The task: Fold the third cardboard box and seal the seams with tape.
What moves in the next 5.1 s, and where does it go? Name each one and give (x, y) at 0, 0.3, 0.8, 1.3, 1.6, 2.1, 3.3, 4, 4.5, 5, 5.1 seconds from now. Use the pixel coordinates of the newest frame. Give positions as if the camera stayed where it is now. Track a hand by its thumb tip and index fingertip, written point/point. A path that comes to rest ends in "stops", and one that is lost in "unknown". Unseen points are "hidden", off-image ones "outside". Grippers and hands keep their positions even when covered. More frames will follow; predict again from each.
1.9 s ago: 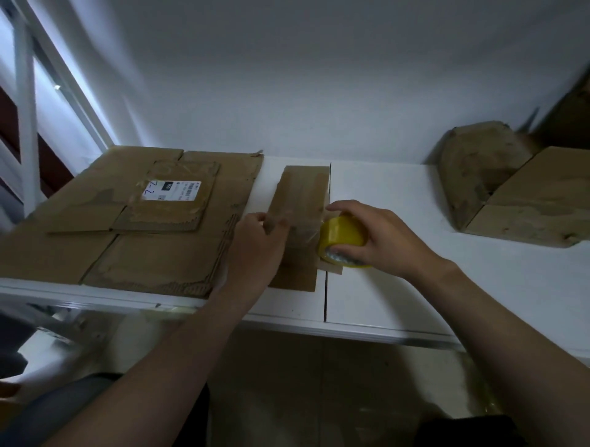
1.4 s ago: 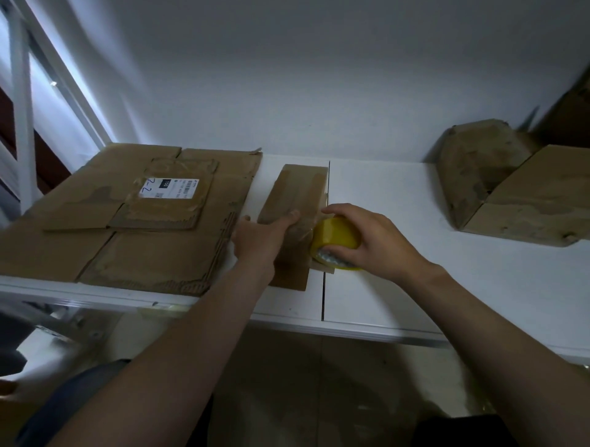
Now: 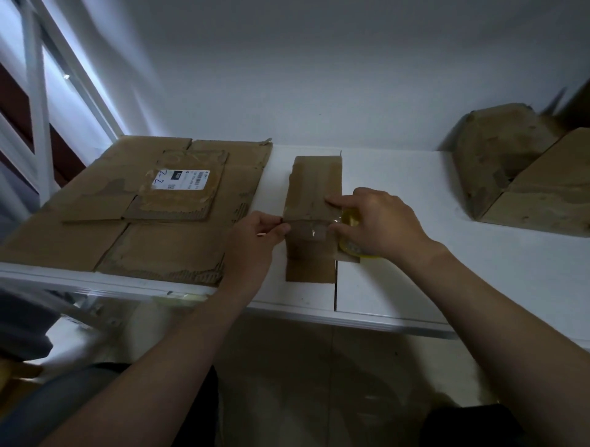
small plain cardboard box: (313, 215) (313, 215) (315, 199) (316, 194) (320, 195) (312, 197) (320, 200) stops
yellow tape roll: (354, 234) (354, 235) (344, 235) (347, 240) (352, 248) (341, 242) (312, 259) (314, 265) (320, 271) (324, 263) (324, 262)
left hand: (286, 224)/(285, 221) (285, 223)/(284, 224) (300, 221)/(275, 203) (316, 212)/(315, 196) (327, 213)/(315, 195) (302, 220)/(303, 195) (295, 223)/(292, 201) (301, 217)/(296, 201) (305, 240)/(308, 246) (313, 237)/(308, 232) (313, 236)/(309, 232)
right hand: (329, 221)/(327, 191) (332, 221)/(326, 190) (331, 239)/(326, 191) (334, 235)/(336, 211) (333, 233)/(333, 218) (321, 234)/(324, 219) (300, 249)/(310, 247) (295, 258)/(300, 239) (313, 239)/(308, 243) (423, 249)/(403, 242) (419, 248)/(406, 244)

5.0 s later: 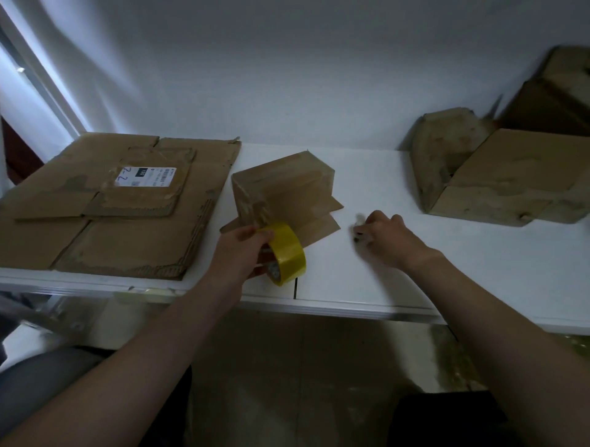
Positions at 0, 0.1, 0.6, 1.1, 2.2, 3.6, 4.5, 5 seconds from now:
small plain cardboard box: (284, 196) (284, 196) (284, 196) (284, 196) (290, 201) (286, 207) (283, 202) (289, 181)
yellow tape roll: (282, 253) (282, 252) (281, 254) (276, 257) (285, 265) (287, 283) (225, 246) (270, 243)
small white cutter: (360, 234) (362, 234) (343, 219) (260, 211) (298, 215) (320, 231) (329, 241) (335, 247)
left hand: (271, 229)/(268, 225) (270, 228)/(269, 224) (269, 230)/(264, 223) (263, 233)/(260, 225) (275, 232)/(276, 230) (278, 258)/(275, 248) (224, 214)/(217, 202) (265, 224)/(266, 209)
right hand: (377, 240)/(361, 235) (374, 239)/(363, 236) (345, 226)/(343, 212) (269, 208)/(259, 206) (314, 211)/(298, 208) (322, 237)/(309, 233) (261, 210)/(262, 191) (291, 188)/(289, 171)

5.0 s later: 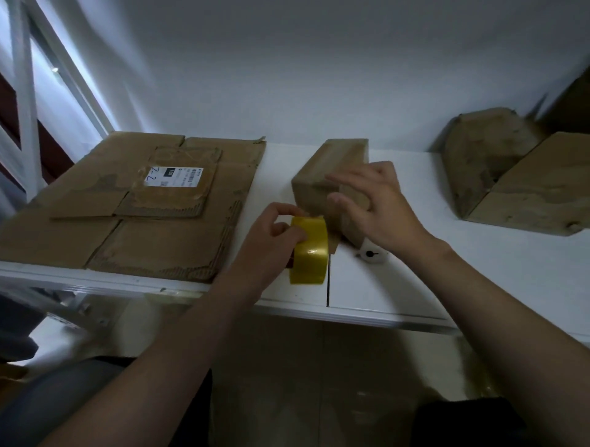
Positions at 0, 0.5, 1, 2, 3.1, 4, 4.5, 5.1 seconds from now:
small plain cardboard box: (330, 186) (338, 186) (338, 186) (338, 186) (338, 186) (338, 186) (339, 186) (354, 128)
yellow tape roll: (308, 250) (328, 252) (325, 251) (329, 267) (335, 265) (266, 214) (239, 214) (239, 214)
left hand: (303, 230)/(304, 214) (332, 226)/(333, 200) (334, 216)/(336, 203) (342, 237)/(324, 209) (336, 230)/(338, 231) (276, 214)/(267, 186) (300, 177)/(306, 167) (327, 151)/(323, 113)
right hand: (332, 193)/(328, 175) (343, 213)/(340, 220) (348, 203)/(346, 208) (356, 193)/(356, 203) (343, 228)/(344, 237) (342, 188)/(334, 178) (350, 188)/(343, 184) (374, 124)/(376, 113)

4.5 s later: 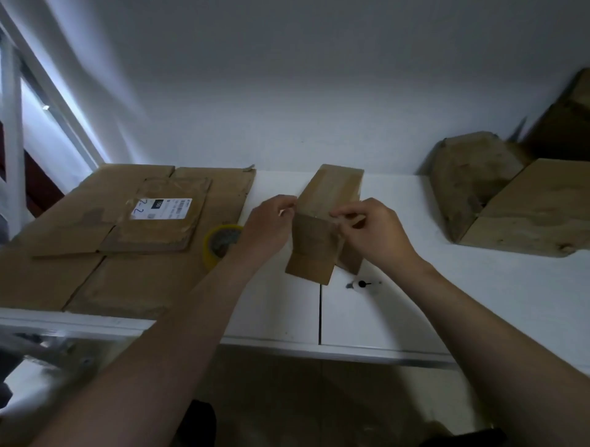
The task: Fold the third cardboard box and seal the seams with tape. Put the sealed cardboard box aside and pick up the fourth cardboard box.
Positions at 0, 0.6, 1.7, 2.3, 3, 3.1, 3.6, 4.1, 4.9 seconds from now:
small plain cardboard box: (324, 219) (335, 165) (356, 204) (422, 185) (428, 183) stops
yellow tape roll: (226, 247) (226, 247) (226, 247) (226, 247) (226, 247) (226, 247) (284, 255) (378, 255) (366, 257)
small white cutter: (364, 284) (364, 284) (364, 284) (364, 284) (364, 284) (364, 284) (379, 275) (444, 276) (453, 275)
left hand: (287, 209)/(292, 198) (312, 184)/(306, 147) (344, 225)/(330, 197) (422, 229)/(415, 197) (311, 254)/(312, 216) (282, 263)/(278, 225) (293, 270)/(292, 259) (382, 277)/(385, 257) (150, 267)/(149, 236)
right hand: (337, 219)/(330, 215) (357, 157)/(358, 146) (373, 221)/(401, 173) (430, 219)/(456, 185) (364, 273)/(368, 241) (354, 287)/(350, 258) (382, 279)/(379, 271) (448, 272)/(438, 242) (216, 264)/(217, 237)

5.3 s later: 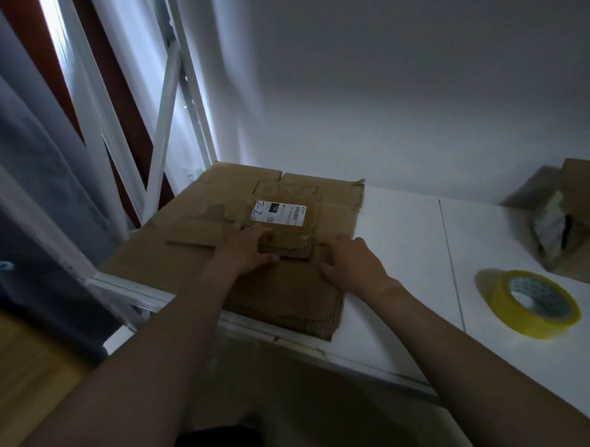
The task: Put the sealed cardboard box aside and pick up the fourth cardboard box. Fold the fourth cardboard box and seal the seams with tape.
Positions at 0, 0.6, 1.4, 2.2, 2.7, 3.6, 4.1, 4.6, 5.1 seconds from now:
cardboard box with white label: (269, 222) (270, 237) (425, 196) (403, 225) (388, 227) (398, 222) (408, 198) (459, 240) (441, 244)
left hand: (280, 257)/(272, 228) (274, 223)/(280, 212) (394, 168)/(395, 164) (376, 195)/(419, 121) (351, 194)/(375, 174) (384, 208)/(409, 176) (418, 195)/(416, 182) (479, 195)/(437, 198) (426, 187)/(451, 199)
right hand: (323, 264)/(323, 247) (331, 249)/(330, 234) (557, 183)/(561, 182) (501, 223)/(554, 156) (475, 240)/(492, 181) (448, 217)/(469, 183) (450, 205)/(446, 187) (450, 247)/(481, 207) (432, 241)/(433, 204)

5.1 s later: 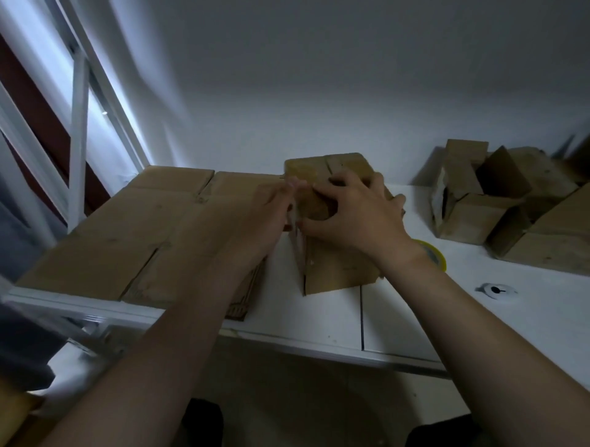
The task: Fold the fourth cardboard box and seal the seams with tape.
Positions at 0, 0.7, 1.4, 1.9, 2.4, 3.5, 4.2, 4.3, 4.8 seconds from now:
yellow tape roll: (424, 260) (424, 260) (424, 260) hidden hidden (465, 215) (429, 229) (430, 226) (423, 230)
cardboard box with white label: (334, 223) (326, 228) (342, 242) (347, 296) (354, 287) (368, 282) stops
left hand: (288, 175)/(311, 184) (299, 203)/(284, 188) (310, 227)/(306, 199) (313, 252)/(310, 233) (333, 237)/(334, 233) (374, 236)/(376, 221) (403, 251)/(390, 223) (394, 247)/(385, 219) (383, 219)/(378, 222)
right hand: (297, 220)/(309, 189) (355, 255)/(330, 215) (351, 249)/(341, 225) (353, 263)/(342, 247) (362, 254)/(355, 241) (428, 217)/(437, 228) (420, 228)/(408, 181) (427, 222)/(409, 183) (427, 226)/(412, 186)

